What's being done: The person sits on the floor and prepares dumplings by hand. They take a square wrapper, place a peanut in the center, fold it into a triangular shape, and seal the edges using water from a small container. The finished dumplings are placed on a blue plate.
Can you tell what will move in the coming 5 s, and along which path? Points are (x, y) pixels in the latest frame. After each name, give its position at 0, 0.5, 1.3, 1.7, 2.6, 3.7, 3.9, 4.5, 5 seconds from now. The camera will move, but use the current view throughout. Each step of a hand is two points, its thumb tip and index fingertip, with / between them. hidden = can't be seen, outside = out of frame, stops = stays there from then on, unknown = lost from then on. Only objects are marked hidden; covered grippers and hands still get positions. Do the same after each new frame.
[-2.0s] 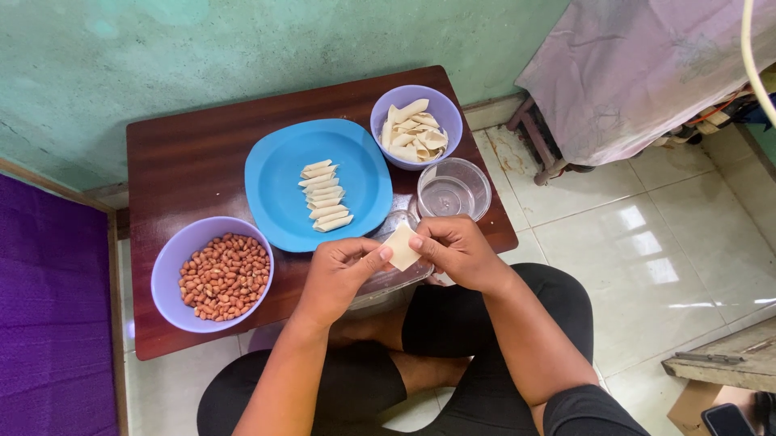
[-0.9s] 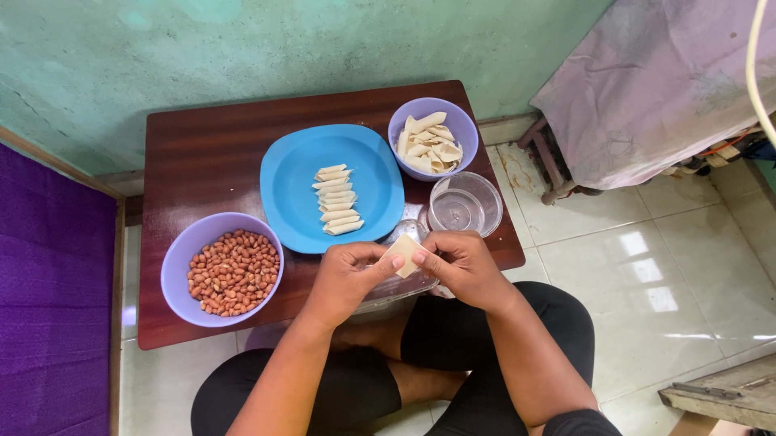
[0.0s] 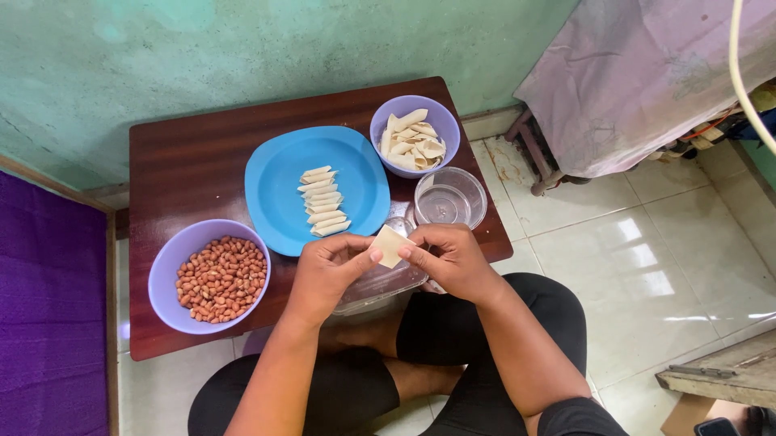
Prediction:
square dumpling wrapper: (389, 246) (391, 246) (387, 244) (390, 250) (397, 270) (415, 268) (416, 262) (425, 248) (407, 245)
left hand: (383, 253)/(382, 244) (382, 258)/(380, 265) (378, 253)/(378, 255) (388, 260)/(384, 251) (392, 261)/(388, 266) (401, 253)/(403, 259) (403, 252)/(405, 257) (417, 255)/(412, 244) (405, 271)/(394, 247)
right hand: (401, 250)/(409, 262) (406, 242)/(411, 262) (391, 266)/(406, 267) (390, 269)/(409, 277) (419, 285)/(422, 287) (438, 273)/(436, 270) (436, 271)/(437, 266) (442, 254)/(438, 243) (429, 263)/(424, 240)

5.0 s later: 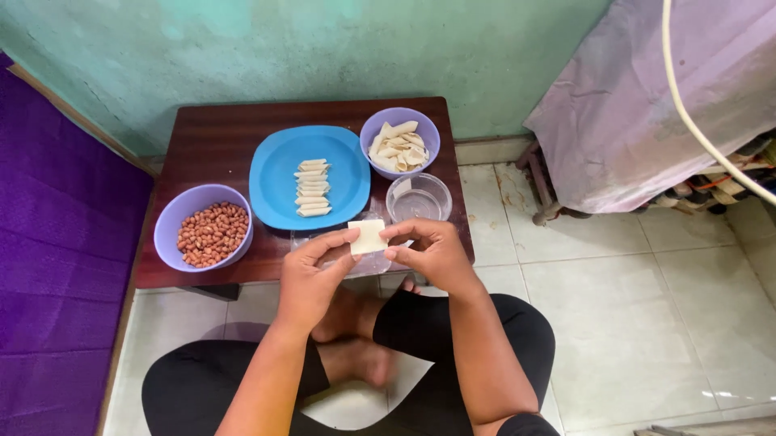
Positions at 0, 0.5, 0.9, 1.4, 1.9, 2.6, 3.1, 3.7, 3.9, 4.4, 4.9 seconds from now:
square dumpling wrapper: (367, 236) (357, 239) (355, 244) (349, 251) (336, 244) (342, 248) (344, 258) (343, 264) (343, 263) (341, 259) (339, 256)
left hand: (361, 258)/(355, 236) (347, 252)/(344, 239) (350, 255)/(347, 233) (343, 250)/(340, 233) (325, 240)/(316, 228) (330, 245)/(318, 228) (340, 254)/(335, 236) (338, 261)/(344, 246) (335, 263)/(344, 247) (338, 263)/(336, 256) (340, 269)/(335, 262)
right hand: (386, 256)/(385, 235) (372, 241)/(373, 227) (361, 243)/(362, 225) (360, 246)/(358, 235) (356, 252)/(354, 231) (358, 249)/(356, 231) (353, 255)/(349, 240) stops

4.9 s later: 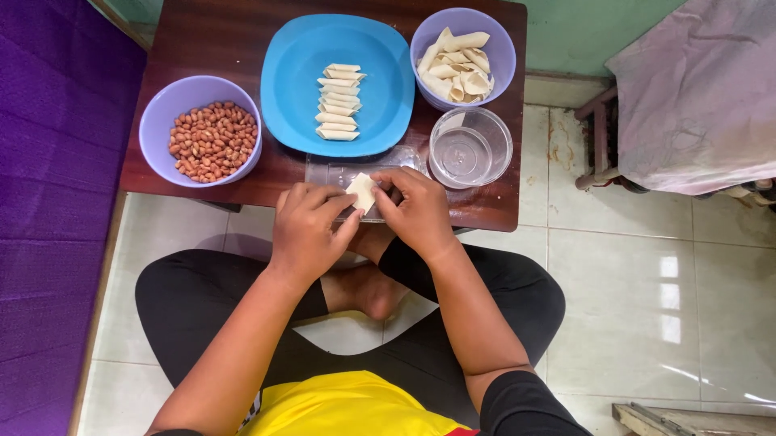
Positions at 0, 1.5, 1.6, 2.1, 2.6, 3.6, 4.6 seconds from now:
left hand: (359, 208)/(355, 199) (362, 229)/(357, 199) stops
right hand: (374, 190)/(373, 181) (375, 191)/(372, 173) (375, 191)/(372, 173) (368, 196)/(371, 175) (362, 204)/(365, 175) (367, 204)/(363, 193) (365, 200)/(376, 202)

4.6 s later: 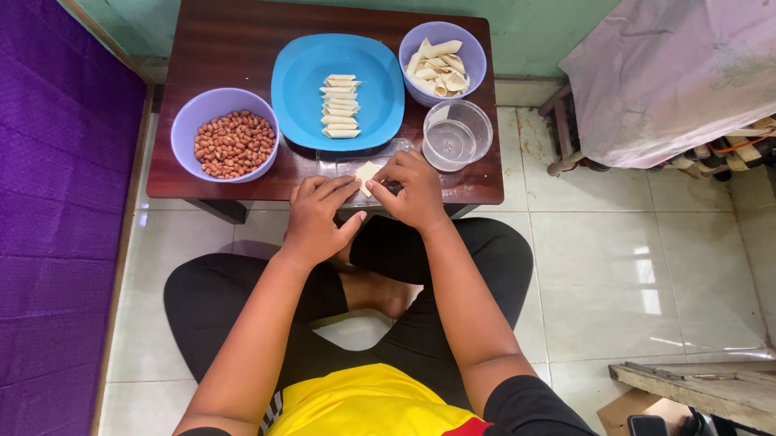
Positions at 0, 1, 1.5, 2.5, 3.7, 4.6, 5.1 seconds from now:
left hand: (364, 215)/(361, 183) (363, 222)/(363, 184) (362, 222)/(360, 186) (364, 226)/(364, 183) (368, 231)/(368, 187) stops
right hand: (368, 184)/(377, 185) (374, 176)/(379, 175) (375, 178)/(378, 177) (384, 175)/(381, 172) (371, 186)/(378, 177) (380, 181)/(380, 173) (378, 184)/(381, 175)

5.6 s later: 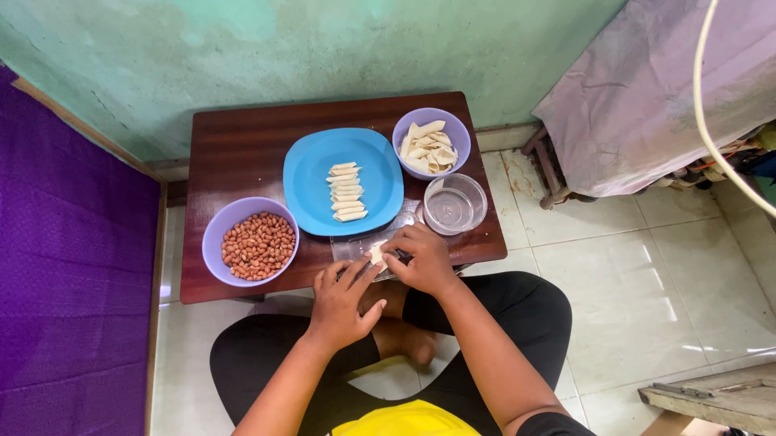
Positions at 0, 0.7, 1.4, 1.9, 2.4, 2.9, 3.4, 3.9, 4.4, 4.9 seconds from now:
left hand: (384, 302)/(382, 265) (382, 301)/(375, 262) (376, 301)/(372, 263) (325, 331)/(325, 312) (351, 319)/(345, 293) (380, 307)/(374, 275) (378, 294)/(375, 264) (365, 273)/(365, 261) stops
right hand: (385, 257)/(385, 252) (392, 254)/(387, 250) (389, 253)/(386, 252) (363, 275)/(361, 272) (384, 264)/(382, 257) (387, 265)/(387, 257) (384, 258)/(384, 244) (384, 270)/(383, 243) (387, 272)/(386, 249) (389, 274)/(388, 254)

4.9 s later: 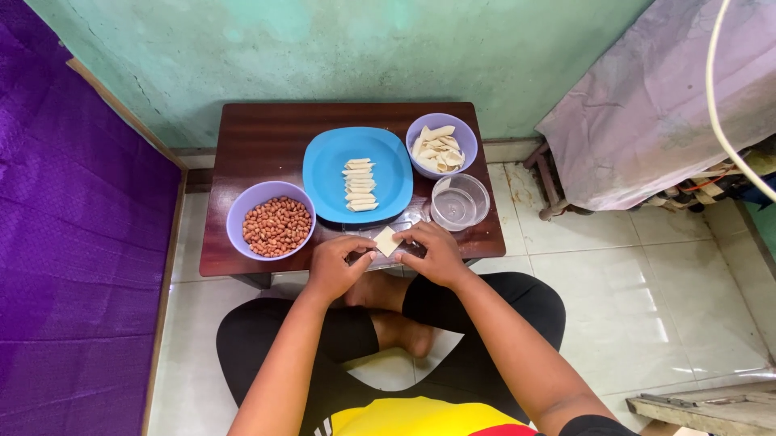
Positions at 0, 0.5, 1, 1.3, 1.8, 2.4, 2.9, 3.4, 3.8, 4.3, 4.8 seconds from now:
square dumpling wrapper: (387, 241) (386, 241) (385, 241) (381, 239) (373, 234) (363, 229) stops
left hand: (372, 257)/(374, 248) (371, 258)/(374, 249) (368, 258)/(372, 249) (356, 280)/(360, 270) (230, 247)/(224, 234) (245, 234)/(248, 231) (234, 229)/(245, 230) (251, 238)/(255, 233) (256, 237)/(259, 234) (258, 235)/(256, 230) (254, 234)/(256, 237)
right hand: (395, 260)/(395, 241) (395, 258)/(395, 240) (398, 250)/(398, 241) (382, 253)/(379, 246) (306, 226)/(294, 214) (272, 220)/(274, 219) (272, 222)/(276, 221) (286, 220)/(285, 219) (280, 228)/(283, 222) (280, 229)/(282, 223) (277, 223)/(281, 223)

